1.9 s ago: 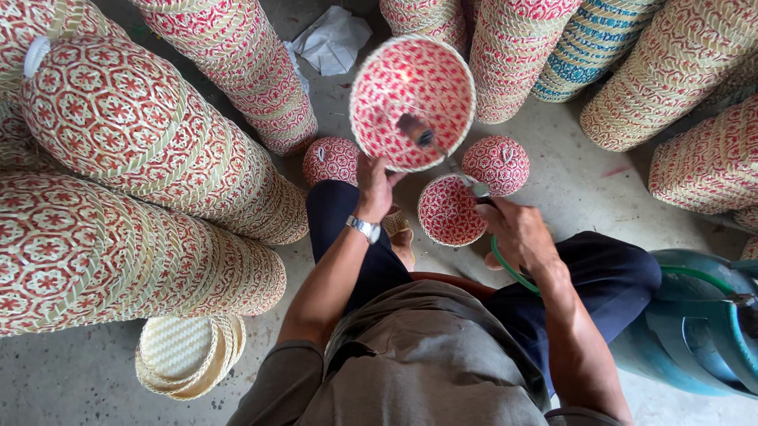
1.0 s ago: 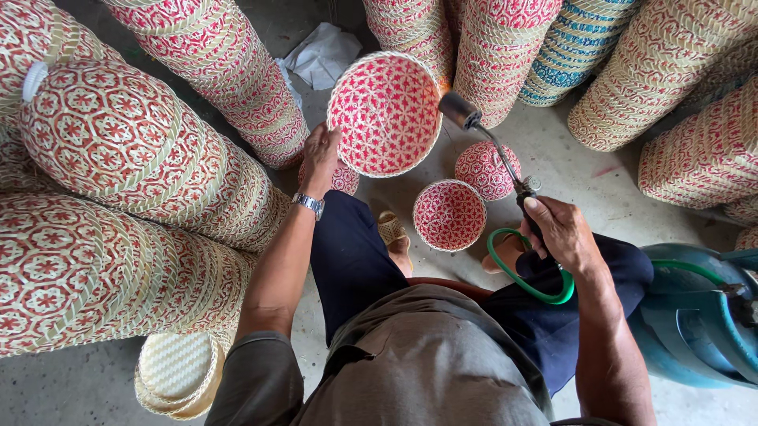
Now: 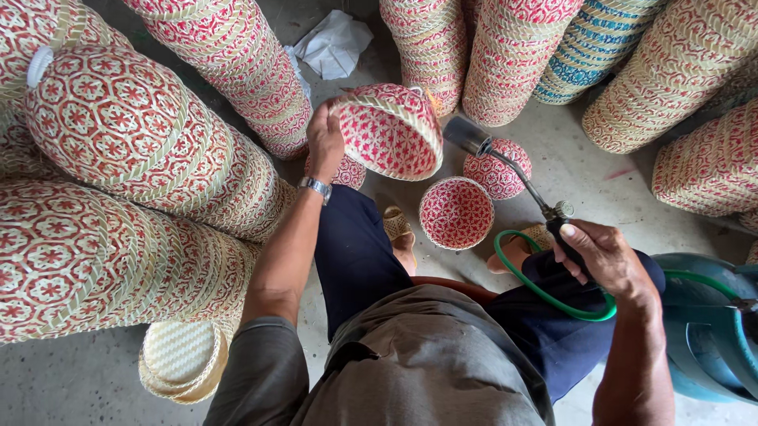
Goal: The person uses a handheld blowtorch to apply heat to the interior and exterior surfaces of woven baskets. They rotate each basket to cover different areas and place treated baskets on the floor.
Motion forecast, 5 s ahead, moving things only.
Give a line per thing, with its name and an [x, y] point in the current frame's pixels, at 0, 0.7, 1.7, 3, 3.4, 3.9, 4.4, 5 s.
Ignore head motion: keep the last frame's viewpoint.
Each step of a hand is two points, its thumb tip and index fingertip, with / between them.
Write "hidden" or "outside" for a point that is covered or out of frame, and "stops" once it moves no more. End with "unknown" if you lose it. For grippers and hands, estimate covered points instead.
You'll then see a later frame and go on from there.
gas blowtorch with green hose: [540, 201] [558, 159] [549, 151] [616, 201] [636, 222] [604, 178] [638, 177] [619, 181]
red-patterned woven dome basket: [386, 130] [387, 108] [486, 197] [326, 149] [328, 163] stops
red-patterned woven dome basket: [456, 213] [456, 213] [456, 213] [456, 213] [456, 213] [456, 213] [451, 209] [461, 174]
left hand: [336, 115]/[344, 103] [372, 157]/[367, 144] [447, 216]/[437, 177] [314, 140]/[311, 137] [323, 158]/[316, 147] [357, 139]/[352, 117] [471, 172]/[463, 189] [466, 157]/[464, 155]
right hand: [563, 225]/[560, 255] [542, 201]/[542, 200] [518, 198]/[529, 194] [595, 201]/[595, 212] [611, 217]/[612, 228] [581, 183]/[583, 186] [598, 205]/[594, 209] [582, 212]/[580, 211]

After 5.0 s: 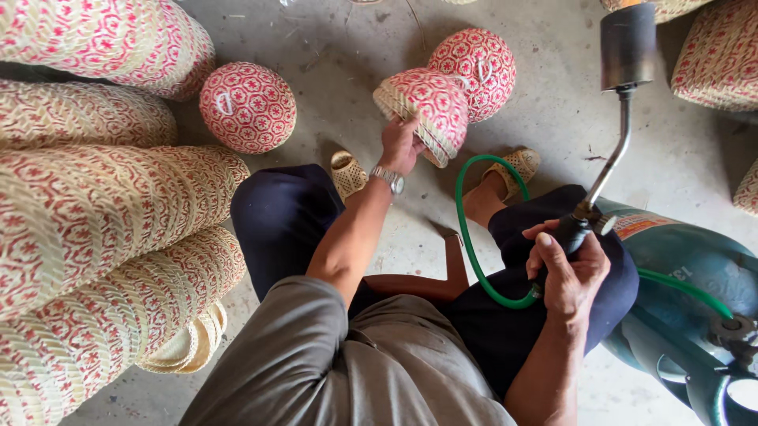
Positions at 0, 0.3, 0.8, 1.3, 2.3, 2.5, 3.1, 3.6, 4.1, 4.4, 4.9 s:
gas blowtorch with green hose: [596, 189] [535, 172] [455, 194] [486, 215] [510, 220] [481, 185] [449, 230] [434, 262] [413, 278] [416, 271] [450, 278]
red-patterned woven dome basket: [423, 114] [430, 146] [401, 197] [340, 149] [230, 146] [219, 148] [201, 123] [198, 94] [187, 81] [180, 81] [209, 127]
red-patterned woven dome basket: [434, 104] [450, 150] [420, 206] [384, 306] stops
left hand: [418, 112]/[417, 105] [436, 158]/[438, 146] [412, 209]/[417, 212] [294, 187]/[295, 164] [85, 189]/[126, 193] [75, 195]/[120, 192] [48, 193]/[74, 159] [60, 170]/[81, 135] [87, 178]/[115, 133] [82, 181]/[111, 133] [27, 182]/[77, 139]
right hand: [544, 234]/[544, 228] [488, 216]/[506, 213] [415, 235]/[453, 229] [467, 245]/[472, 254] [511, 265]/[520, 268] [505, 229]/[509, 221] [479, 267]/[477, 255] [447, 315]/[467, 305] [431, 316]/[455, 316] [436, 310]/[452, 310] [468, 317]/[486, 328]

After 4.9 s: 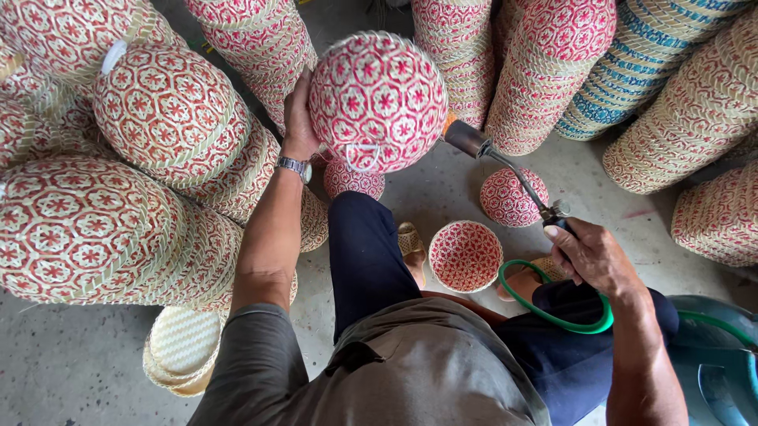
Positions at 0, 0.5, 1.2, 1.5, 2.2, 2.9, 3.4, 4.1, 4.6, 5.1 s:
gas blowtorch with green hose: [538, 201] [548, 189] [542, 177] [535, 172] [540, 173] [535, 198] [536, 171] [549, 170] [544, 166] [502, 135]
red-patterned woven dome basket: [378, 103] [383, 122] [388, 129] [390, 135] [402, 111] [395, 103] [413, 119] [411, 112] [385, 85] [428, 109]
left hand: [302, 72]/[329, 68] [335, 75]/[326, 100] [357, 92]/[346, 114] [351, 99]/[355, 113] [361, 115]/[368, 108] [341, 113]/[353, 107] [385, 122]/[391, 116] [393, 133]/[398, 124] [387, 158]/[401, 145] [421, 182]/[430, 170]
right hand: [550, 230]/[559, 255] [559, 218]/[568, 242] [550, 204]/[562, 229] [544, 200]/[559, 222] [548, 204]/[562, 216] [544, 223]/[556, 242] [550, 203]/[565, 221] [559, 203]/[573, 226] [550, 195]/[562, 213] [513, 168]/[529, 171]

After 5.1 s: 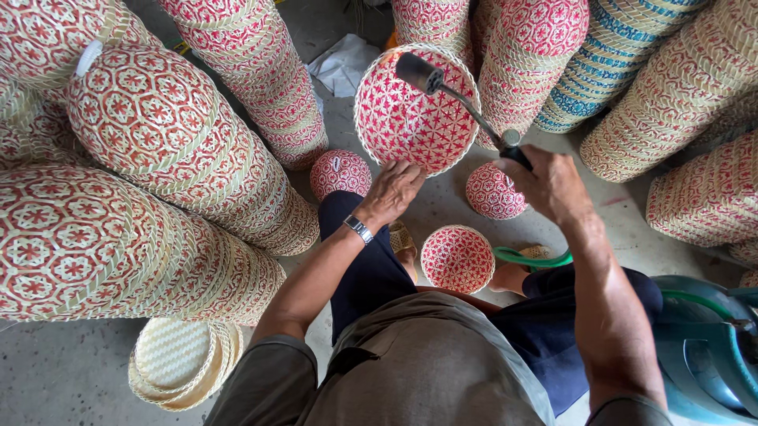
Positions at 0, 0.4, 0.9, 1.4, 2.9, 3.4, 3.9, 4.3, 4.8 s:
gas blowtorch with green hose: [491, 133] [536, 132] [533, 139] [499, 187] [467, 198] [504, 204] [523, 201] [491, 188] [541, 211]
red-patterned woven dome basket: [417, 110] [451, 139] [469, 203] [448, 168] [410, 126] [385, 102] [400, 110] [433, 132] [408, 128]
left hand: [413, 182]/[421, 170] [462, 211]/[470, 192] [432, 166]/[429, 155] [400, 185]/[401, 173] [387, 179]/[372, 161] [364, 155]/[348, 143] [361, 138]/[360, 137] [385, 153]/[388, 147] [357, 118]/[358, 111]
right hand: [503, 165]/[519, 167] [504, 168]/[521, 177] [525, 179]/[545, 177] [514, 215]/[519, 219] [475, 228]/[484, 219] [513, 238]/[520, 242] [533, 229]/[538, 246] [502, 217]/[508, 218] [549, 241]/[551, 266]

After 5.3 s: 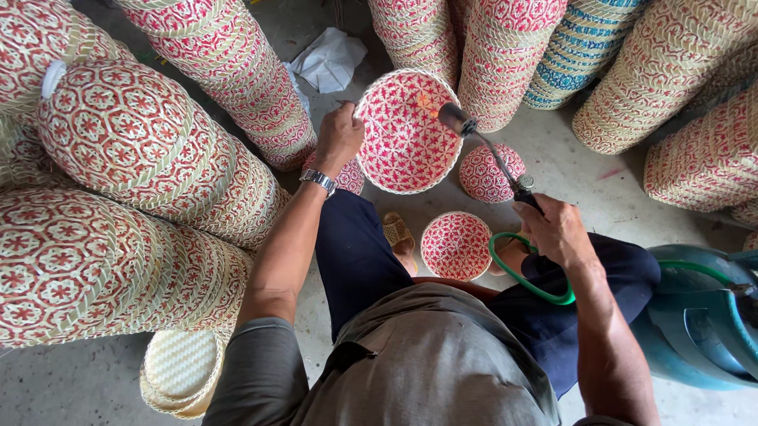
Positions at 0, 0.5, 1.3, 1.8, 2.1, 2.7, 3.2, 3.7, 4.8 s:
gas blowtorch with green hose: [510, 178] [525, 199] [505, 160] [497, 184] [522, 160] [515, 165] [529, 140] [593, 174] [588, 166]
red-patterned woven dome basket: [407, 131] [380, 125] [379, 118] [361, 95] [346, 100] [316, 162] [314, 158] [327, 160] [322, 161]
left hand: [357, 118]/[355, 122] [350, 91]/[358, 71] [361, 117]/[360, 96] [312, 117]/[315, 101] [305, 122]/[302, 113] [293, 197]/[288, 201] [320, 187]/[318, 187] [334, 144]/[325, 127] [326, 168]/[306, 152]
right hand: [515, 203]/[524, 221] [538, 223]/[543, 248] [521, 183]/[528, 207] [516, 204]/[524, 225] [530, 185]/[529, 204] [525, 191]/[524, 204] [530, 171]/[528, 175] [589, 167]/[588, 174] [581, 162]/[585, 167]

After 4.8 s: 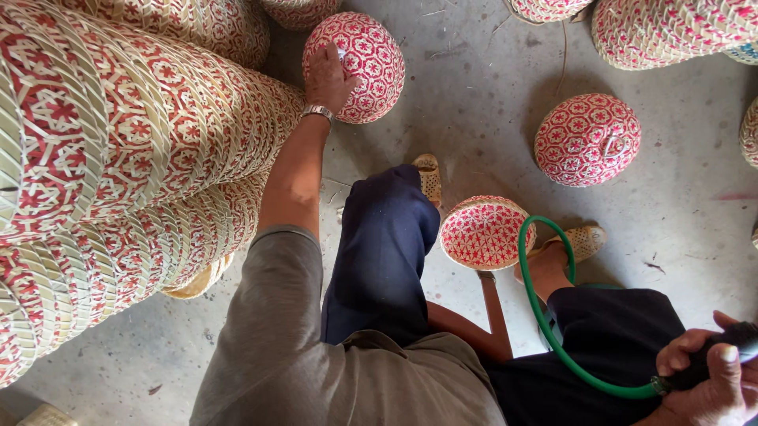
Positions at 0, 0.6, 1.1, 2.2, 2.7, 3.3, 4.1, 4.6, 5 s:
gas blowtorch with green hose: [722, 349] outside outside [570, 359] [597, 373] [581, 383] outside outside outside
red-patterned woven dome basket: [354, 67] [352, 84] stops
red-patterned woven dome basket: [487, 233] [487, 233] [475, 237] [468, 119] [482, 172] [444, 147] [517, 119] [508, 174] [493, 168]
left hand: [357, 82]/[334, 46] [472, 133]/[477, 104] [458, 206]/[464, 197] [428, 194]/[410, 158] [428, 234]/[411, 191] [398, 210]/[393, 169] [411, 86]/[407, 87] [447, 117]/[436, 95] [428, 117]/[422, 92]
right hand: [719, 347]/[714, 335] outside/[750, 384] outside/[751, 388] [555, 397]/[556, 408] [575, 409]/[567, 417] [559, 418]/[553, 409] outside outside outside

